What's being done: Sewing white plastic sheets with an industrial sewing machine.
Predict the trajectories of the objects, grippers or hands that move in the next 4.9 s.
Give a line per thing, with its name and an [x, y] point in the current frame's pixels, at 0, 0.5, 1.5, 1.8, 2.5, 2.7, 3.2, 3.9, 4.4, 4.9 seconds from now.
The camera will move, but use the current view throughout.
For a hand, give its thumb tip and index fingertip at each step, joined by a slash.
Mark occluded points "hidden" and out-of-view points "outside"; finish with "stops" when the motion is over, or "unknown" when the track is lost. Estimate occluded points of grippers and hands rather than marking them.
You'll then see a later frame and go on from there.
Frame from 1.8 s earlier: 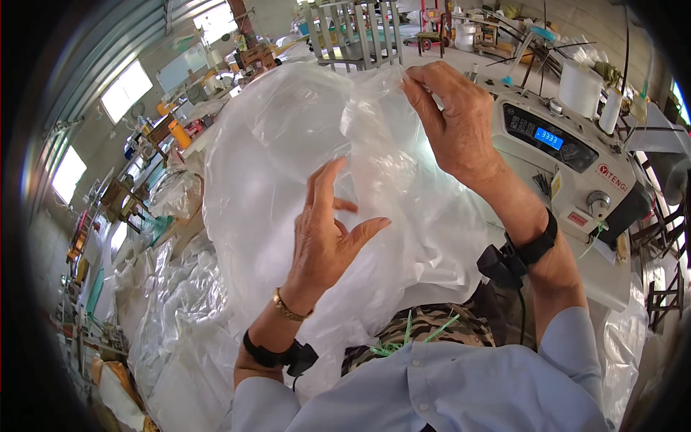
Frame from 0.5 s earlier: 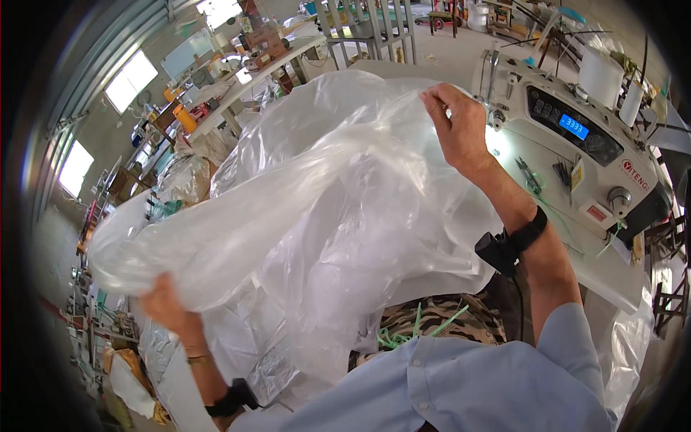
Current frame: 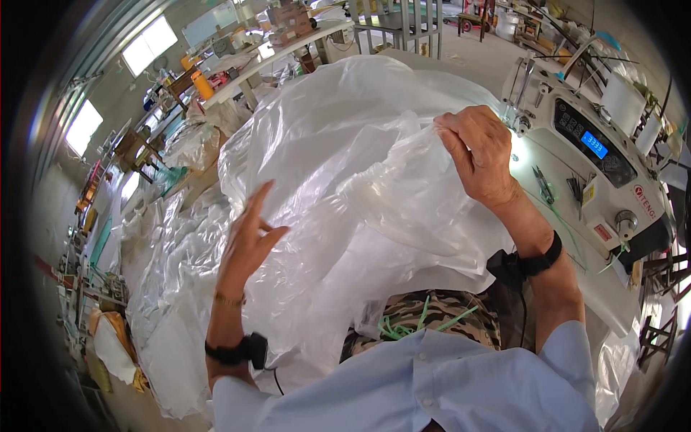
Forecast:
large translucent white plastic sheet: [345, 194] [354, 181] [340, 209] [315, 204] [353, 213] [366, 215] [345, 232] [352, 239] [354, 240] [364, 220]
left hand: [282, 228]/[277, 197] [175, 184]/[172, 183] [217, 228]/[219, 228] [185, 296]/[175, 276] [376, 259]/[362, 258] [357, 234]/[356, 244] [142, 210]/[142, 216] [264, 300]/[269, 276] [317, 323]/[310, 314] [309, 286]/[295, 285]
right hand: [438, 131]/[442, 122] [430, 134]/[435, 128] [408, 180]/[407, 176] [411, 171]/[412, 165] [398, 296]/[386, 291] [409, 302]/[399, 300] [554, 246]/[553, 239] [419, 333]/[403, 305] [419, 232]/[418, 219] [361, 270]/[335, 247]

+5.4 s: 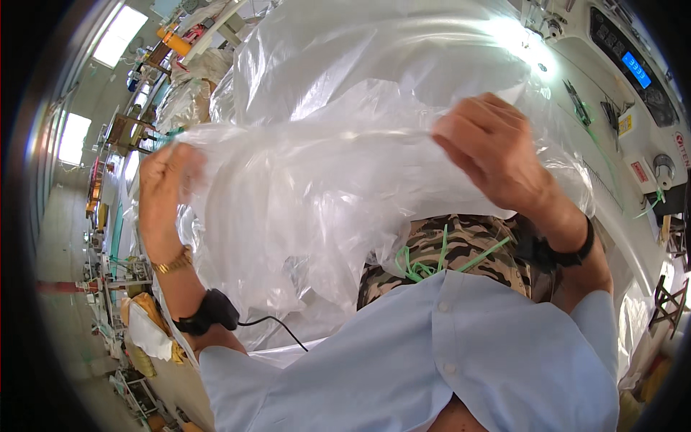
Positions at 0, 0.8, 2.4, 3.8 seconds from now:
large translucent white plastic sheet: [356, 146] [369, 160] [398, 157] [464, 121]
left hand: [187, 148]/[199, 163] [140, 233]/[145, 231] [176, 238]/[180, 229] [455, 154]/[434, 162]
right hand: [440, 142]/[450, 136] [630, 193]/[632, 181] [513, 209]/[489, 202] [544, 215]/[542, 202]

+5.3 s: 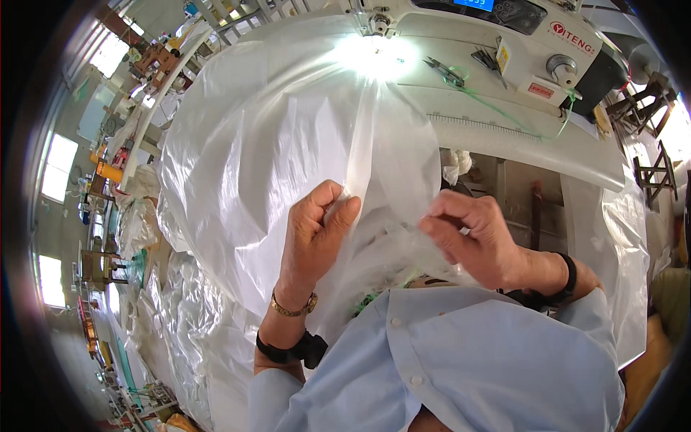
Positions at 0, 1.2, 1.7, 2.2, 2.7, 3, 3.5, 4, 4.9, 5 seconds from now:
large translucent white plastic sheet: [297, 167] [311, 152] [287, 161] [290, 170] [293, 172] [285, 174] [273, 181] [281, 156] [264, 161] [267, 168]
left hand: [356, 198]/[339, 220] [247, 178]/[245, 180] [306, 244]/[304, 243] [345, 247]/[344, 247] [337, 240]/[332, 243] [323, 233]/[318, 237] [344, 245]/[346, 239] [316, 235]/[310, 240] [333, 252]/[332, 252] [338, 246]/[338, 244]
right hand: [423, 227]/[436, 232] [275, 264]/[267, 232] [318, 254]/[312, 245] [371, 261]/[369, 254] [434, 182]/[439, 180] [414, 212]/[418, 217] [361, 268]/[365, 259] [349, 252]/[348, 243] [364, 194]/[361, 189] [355, 163]/[353, 157]

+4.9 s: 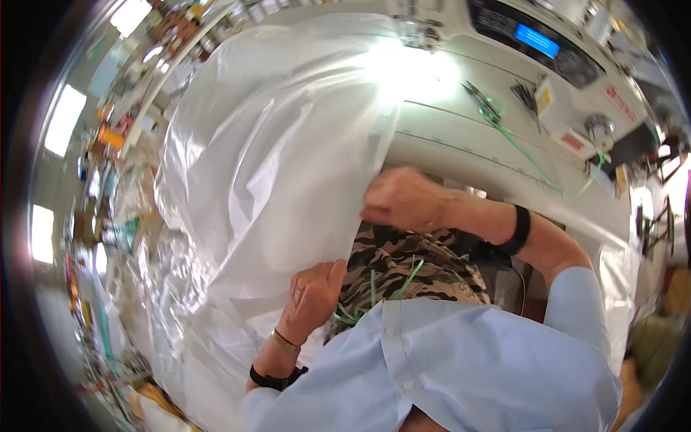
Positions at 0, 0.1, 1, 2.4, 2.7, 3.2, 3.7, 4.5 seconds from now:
large translucent white plastic sheet: [275, 167] [269, 183] [242, 220] [278, 142] [285, 111] [296, 77] [296, 77] [318, 134]
left hand: [335, 274]/[336, 274] [342, 269]/[342, 267] [350, 253]/[342, 247] [382, 257]/[375, 260] [371, 233]/[368, 233] [381, 163]/[373, 165] [394, 106]/[385, 109] [402, 175]/[402, 145]
right hand: [376, 218]/[373, 212] [374, 188]/[372, 181] [383, 191]/[376, 184] [404, 113]/[412, 99] [398, 126]/[409, 97] [401, 146]/[406, 95] [406, 124]/[401, 105] [413, 119]/[413, 92]

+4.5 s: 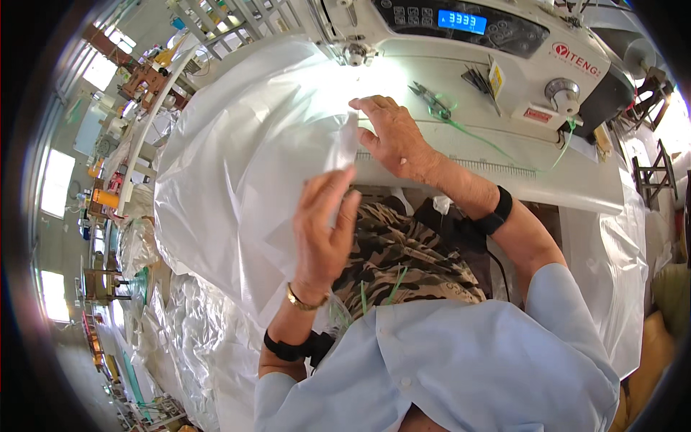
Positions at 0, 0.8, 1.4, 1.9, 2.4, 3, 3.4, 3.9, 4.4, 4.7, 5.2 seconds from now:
large translucent white plastic sheet: [259, 178] [300, 169] [298, 183] [298, 183] [298, 183] [298, 183] [257, 207] [253, 222] [263, 239] [249, 259] [262, 264]
left hand: [351, 193]/[346, 165] [395, 229]/[406, 212] [401, 232]/[400, 229] [395, 222]/[398, 216] [382, 207]/[389, 220] [342, 242]/[338, 246] [345, 289]/[346, 281] [323, 266]/[311, 249] [265, 268]/[259, 258] [256, 301]/[250, 304] [262, 356]/[261, 356]
right hand: [360, 133]/[355, 107] [354, 184]/[356, 170] [362, 223]/[363, 205] [393, 229]/[389, 227] [401, 236]/[396, 239] [395, 245]/[395, 244] [327, 243]/[329, 239] [332, 262]/[336, 275] [463, 238]/[471, 252] [393, 246]/[403, 243] [341, 235]/[339, 242]

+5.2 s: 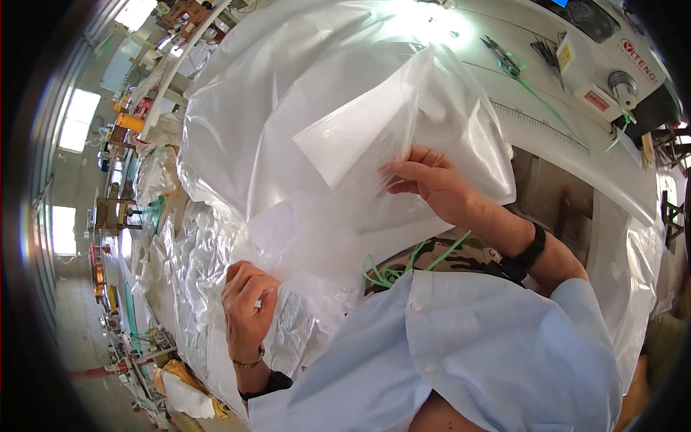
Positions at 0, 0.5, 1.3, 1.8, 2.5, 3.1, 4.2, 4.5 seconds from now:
large translucent white plastic sheet: [324, 151] [358, 153] [348, 159] [370, 141] [358, 144] [336, 208] [312, 67] [293, 97]
left hand: [274, 290]/[274, 289] [290, 284]/[282, 269] [390, 193]/[384, 198] [380, 190]/[383, 199] [383, 186]/[382, 198] [408, 200]/[405, 201] [339, 188]/[347, 189] [356, 212]/[360, 213]
right hand: [395, 163]/[390, 172] [420, 193]/[416, 204] [385, 250]/[394, 244] [376, 257]/[390, 250] [503, 188]/[511, 187] [416, 245]/[427, 236] [307, 162]/[297, 131] [386, 186]/[371, 175]

